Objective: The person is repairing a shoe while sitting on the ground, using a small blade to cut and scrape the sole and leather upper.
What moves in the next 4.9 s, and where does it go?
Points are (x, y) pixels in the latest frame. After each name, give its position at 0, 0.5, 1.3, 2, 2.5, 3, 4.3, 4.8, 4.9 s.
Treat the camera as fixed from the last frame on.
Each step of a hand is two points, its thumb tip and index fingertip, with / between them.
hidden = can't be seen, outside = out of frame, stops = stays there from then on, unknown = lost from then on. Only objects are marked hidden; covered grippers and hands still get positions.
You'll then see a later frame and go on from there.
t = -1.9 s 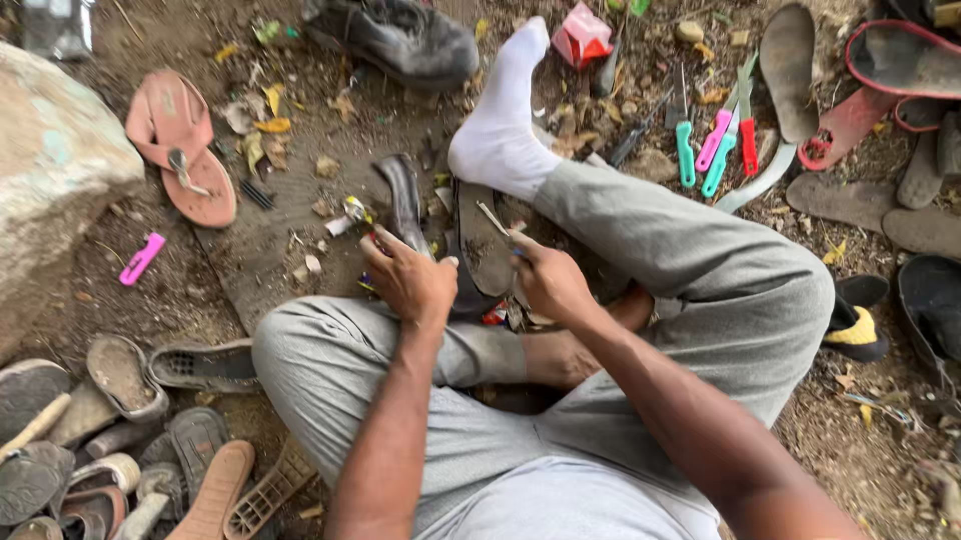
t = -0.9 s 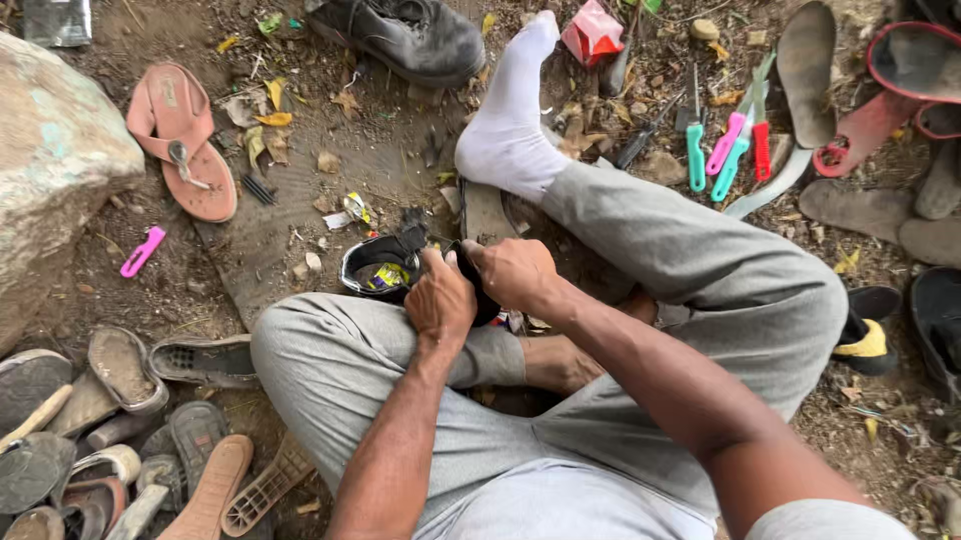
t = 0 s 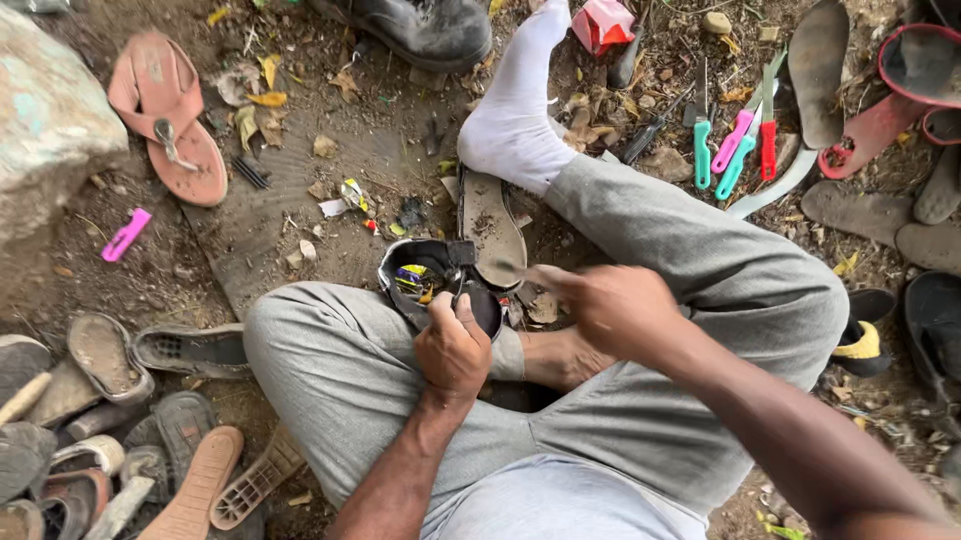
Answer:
blue-handled knife: (518, 272) (586, 251) (524, 257) (527, 245) (543, 195) (532, 214) (487, 255) (480, 288) (478, 294)
black shoe upper: (435, 282) (461, 294) (416, 249) hidden hidden hidden hidden hidden hidden
black stitched shoe sole: (491, 228) (491, 228) (491, 228) (491, 228) (476, 224) (187, 310) hidden hidden hidden
dusty black leather lace-up shoe (upper): (413, 27) (413, 27) (413, 27) (413, 27) (413, 27) (413, 27) (402, 152) (423, 168) (418, 164)
left hand: (468, 293)/(455, 290) (428, 283)/(417, 286) (522, 267)/(476, 206) (740, 186)/(739, 146) (457, 226)/(426, 225) (259, 379)/(229, 343) (416, 208)/(405, 208) (426, 228)/(431, 223) (425, 217)/(431, 220)
right hand: (584, 302)/(538, 267) (627, 299)/(593, 263) (537, 276)/(523, 243) (542, 276)/(532, 252) (549, 232)/(546, 209) (543, 250)/(538, 225) (502, 289)/(500, 258) (497, 323)/(494, 288) (499, 330)/(495, 291)

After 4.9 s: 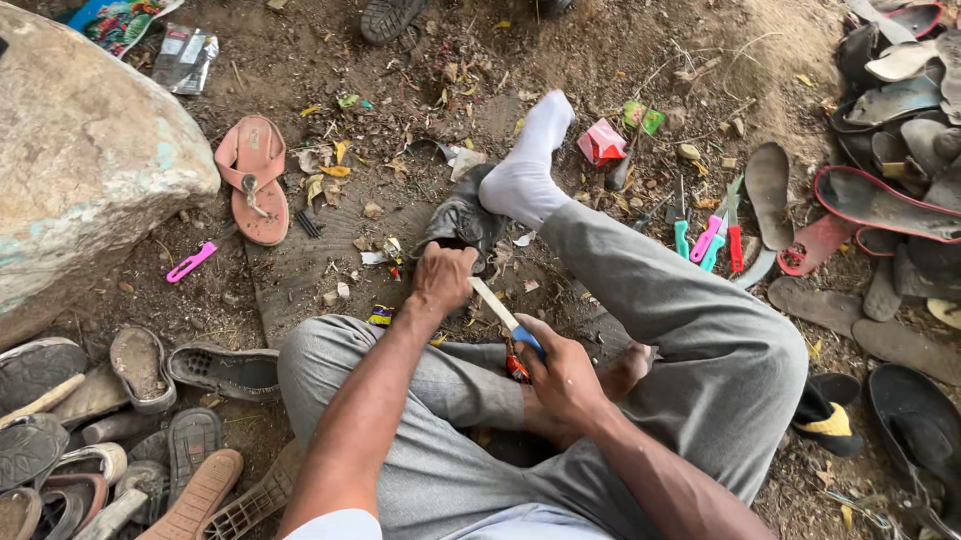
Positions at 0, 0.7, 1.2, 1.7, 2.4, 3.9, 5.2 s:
blue-handled knife: (506, 315) (470, 258) (477, 266) (472, 273) (525, 329) (541, 336) (510, 304)
dusty black leather lace-up shoe (upper): (461, 225) (458, 223) (458, 216) (463, 214) (511, 240) (471, 257) (453, 256)
left hand: (462, 266)/(466, 269) (451, 269)/(450, 276) (455, 262)/(450, 271) (469, 258)/(459, 265) (517, 255)/(517, 260) (554, 227)/(545, 237) (494, 213)/(497, 223)
right hand: (521, 347)/(520, 316) (491, 279)/(493, 277) (494, 289)/(497, 285) (475, 277)/(477, 292) (523, 335)/(520, 339) (540, 342)/(536, 355) (512, 313)/(511, 319)

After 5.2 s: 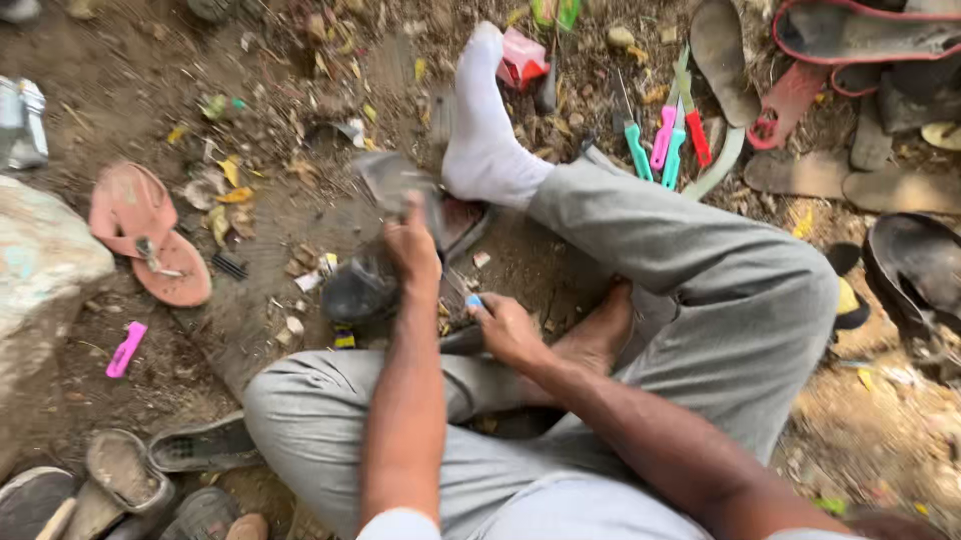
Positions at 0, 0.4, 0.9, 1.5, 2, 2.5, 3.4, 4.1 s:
blue-handled knife: (468, 295) (473, 275) (477, 284) (477, 299) (490, 247) (475, 271) (486, 234) (478, 257)
dusty black leather lace-up shoe (upper): (393, 255) (426, 247) (444, 225) (445, 218) (444, 187) (417, 178) (394, 203) (389, 201)
dark shoe sole with reddish lining: hidden hidden hidden (472, 220) (470, 191) (467, 191) (456, 198) (458, 190)
left hand: (418, 200)/(427, 206) (468, 240)/(454, 232) (456, 202)/(452, 205) (471, 254)/(440, 264) (471, 209)/(453, 235) (441, 202)/(444, 228) (388, 222)/(396, 226) (378, 222)/(387, 230)
right hand: (473, 307)/(475, 309) (480, 284)/(480, 295) (483, 276)/(489, 278) (477, 306)/(481, 315) (490, 246)/(486, 245) (475, 278)/(477, 272) (480, 244)/(483, 233) (475, 255)/(470, 251)

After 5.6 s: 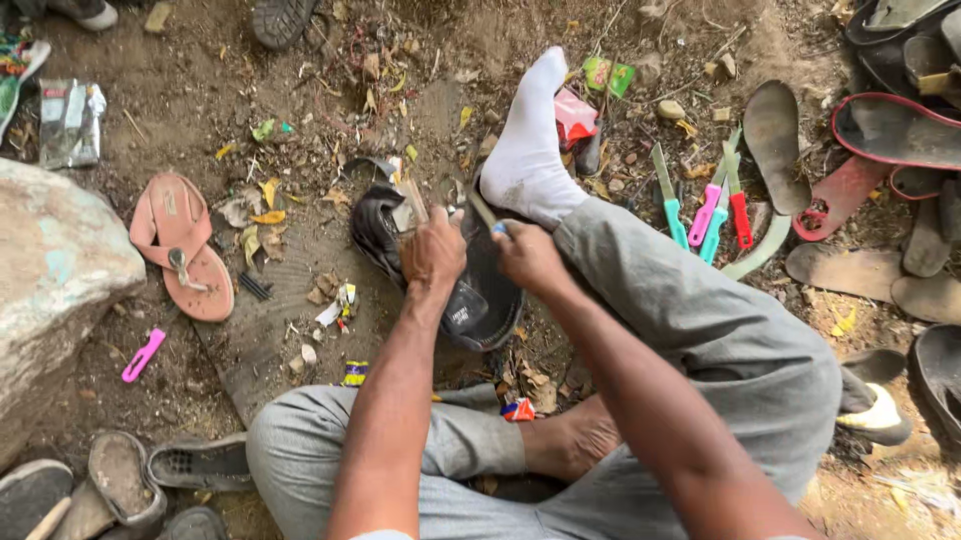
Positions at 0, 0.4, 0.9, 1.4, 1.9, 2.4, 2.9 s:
blue-handled knife: (488, 218) (482, 257) (468, 339) (530, 343) (525, 345) (522, 321) (538, 287)
dusty black leather lace-up shoe (upper): (443, 278) (436, 280) (375, 323) (360, 382) (358, 419) (581, 141) hidden
dark shoe sole with reddish lining: (495, 270) (495, 270) (495, 270) (495, 270) (495, 270) (495, 270) (482, 242)
left hand: (460, 210)/(445, 225) (451, 217)/(437, 229) (327, 268)/(332, 287) (357, 381)/(357, 388) (345, 423)/(346, 423) (604, 216)/(600, 191) (468, 282)/(438, 285)
right hand: (493, 235)/(493, 235) (482, 261)/(484, 262) (486, 348)/(480, 336) (542, 360)/(526, 341) (562, 369)/(523, 338) (558, 355)/(548, 320) (558, 316)/(556, 297)

